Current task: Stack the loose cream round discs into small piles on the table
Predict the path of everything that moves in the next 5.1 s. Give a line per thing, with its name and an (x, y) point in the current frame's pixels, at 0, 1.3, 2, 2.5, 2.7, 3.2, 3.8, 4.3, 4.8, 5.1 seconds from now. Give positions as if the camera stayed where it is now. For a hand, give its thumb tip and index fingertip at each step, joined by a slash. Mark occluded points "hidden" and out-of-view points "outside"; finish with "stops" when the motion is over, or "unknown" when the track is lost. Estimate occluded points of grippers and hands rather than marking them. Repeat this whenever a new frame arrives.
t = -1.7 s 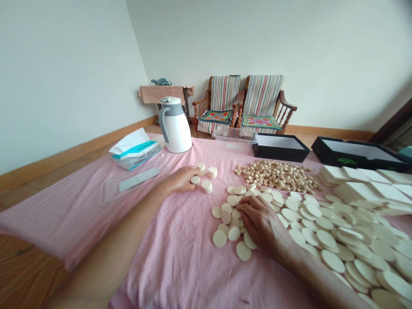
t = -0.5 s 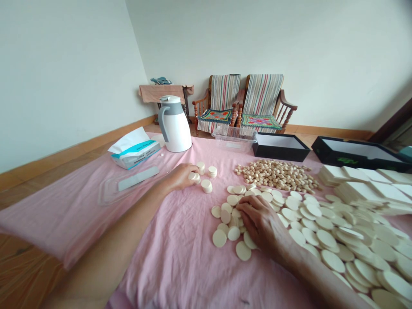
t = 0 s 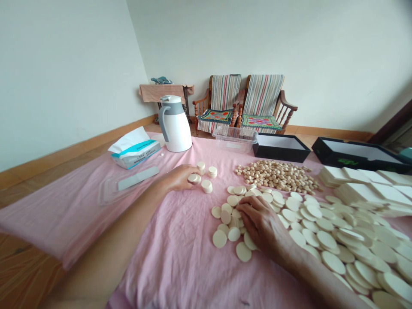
cream round disc: (216, 211) (216, 211) (217, 210) (197, 173) (192, 173) (194, 175) (195, 176) (197, 177) (195, 176) (194, 176)

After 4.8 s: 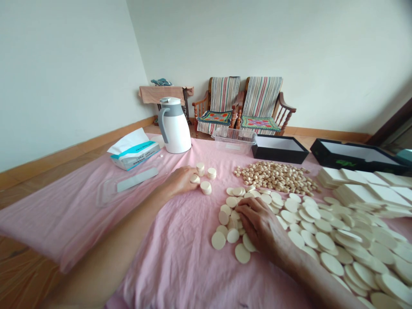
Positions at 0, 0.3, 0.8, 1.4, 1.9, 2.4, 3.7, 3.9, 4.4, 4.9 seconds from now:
cream round disc: (230, 191) (230, 191) (230, 191) (230, 191) (230, 191) (230, 191) (230, 191) (230, 191) (232, 189) (221, 182)
right hand: (243, 214)/(235, 215) (243, 213)/(235, 215) (242, 213)/(234, 215) (242, 213)/(235, 215) (242, 213)/(234, 215) (242, 214)/(235, 216) (248, 207)/(242, 208) (249, 205)/(243, 204) (240, 193)/(232, 193) (219, 185)/(221, 182)

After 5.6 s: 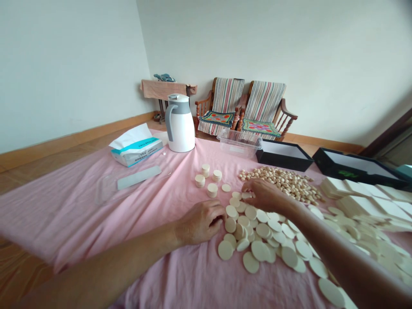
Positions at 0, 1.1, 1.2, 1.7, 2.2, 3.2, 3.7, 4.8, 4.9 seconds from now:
cream round disc: (247, 196) (236, 195) (236, 195) (236, 186) (225, 185) (225, 185) hidden hidden hidden
cream round disc: (234, 202) (234, 202) (234, 202) (234, 202) (234, 202) (233, 188) (225, 183) hidden hidden
cream round disc: (232, 211) (232, 211) (232, 211) (232, 211) (232, 211) (232, 211) (232, 211) (226, 181) (226, 182)
left hand: (219, 221)/(226, 225) (206, 210)/(208, 213) stops
right hand: (247, 199)/(244, 194) (244, 197)/(236, 192) (242, 198)/(235, 193) (237, 189)/(235, 183) (224, 184)/(229, 186) (233, 191)/(230, 188) (223, 184)/(228, 184) stops

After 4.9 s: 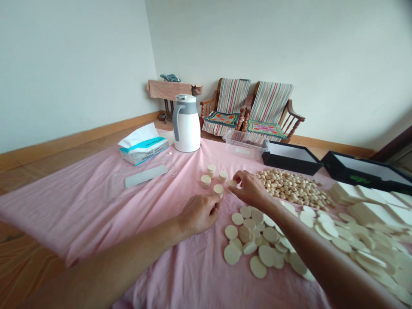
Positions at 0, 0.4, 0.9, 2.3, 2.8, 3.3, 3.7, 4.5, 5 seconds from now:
cream round disc: hidden (253, 199) (253, 199) (243, 195) (237, 198) (233, 200) (233, 200) hidden hidden
cream round disc: hidden hidden hidden hidden hidden (250, 198) (239, 198) (233, 198) (233, 198)
left hand: (212, 211)/(216, 213) (212, 210)/(217, 213) (213, 210)/(218, 212) (213, 210)/(216, 213) (212, 210)/(217, 212) (213, 210)/(217, 213) (212, 209)/(215, 213) (213, 212)/(222, 215) (215, 212)/(229, 209)
right hand: (231, 185)/(234, 183) (254, 181)/(254, 182) (267, 194)/(260, 194) (247, 198)/(243, 191) (242, 201)/(234, 195) (251, 201)/(247, 197) (247, 202)/(238, 196) (246, 204)/(237, 196) (260, 200)/(252, 195)

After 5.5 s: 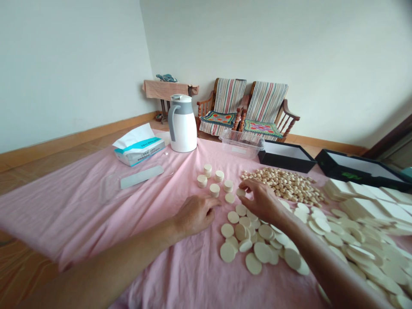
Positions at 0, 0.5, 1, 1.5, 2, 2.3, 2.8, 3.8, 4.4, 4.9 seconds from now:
cream round disc: (241, 192) (229, 196) (229, 196) (229, 196) (229, 196) hidden hidden hidden hidden hidden
cream round disc: (241, 209) (241, 209) (241, 209) (241, 209) (241, 205) (233, 194) (230, 195) hidden hidden hidden
cream round disc: (233, 217) (233, 217) (233, 217) (233, 217) (233, 217) (233, 217) (233, 217) (231, 194) stops
cream round disc: hidden hidden hidden hidden hidden hidden hidden hidden (257, 206) (246, 194)
left hand: (210, 211)/(223, 211) (210, 212)/(221, 213) (209, 211)/(224, 203) (210, 211)/(228, 199) (210, 211)/(227, 200) (210, 211)/(225, 205) (211, 211)/(223, 207) (210, 211)/(226, 203) (211, 211)/(225, 205) (211, 211)/(224, 207)
right hand: (243, 195)/(241, 194) (239, 200)/(236, 195) (248, 205)/(241, 203) (246, 213)/(239, 207) (247, 209)/(241, 205) (234, 199)/(234, 194) (240, 211)/(236, 205) (238, 200)/(231, 193) (265, 217)/(250, 209) (251, 200)/(246, 195)

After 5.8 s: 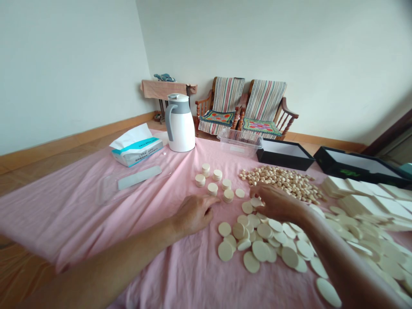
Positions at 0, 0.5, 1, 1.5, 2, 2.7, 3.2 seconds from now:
cream round disc: (256, 202) (242, 190) (239, 191) (239, 191) hidden hidden hidden
cream round disc: (247, 208) (247, 208) (247, 208) (247, 206) (241, 189) hidden hidden
right hand: (261, 205)/(255, 202) (242, 191)/(243, 193) (252, 195)/(250, 194) (253, 208)/(246, 206) (242, 191)/(241, 189) (239, 190)/(235, 182) (260, 189)/(256, 188)

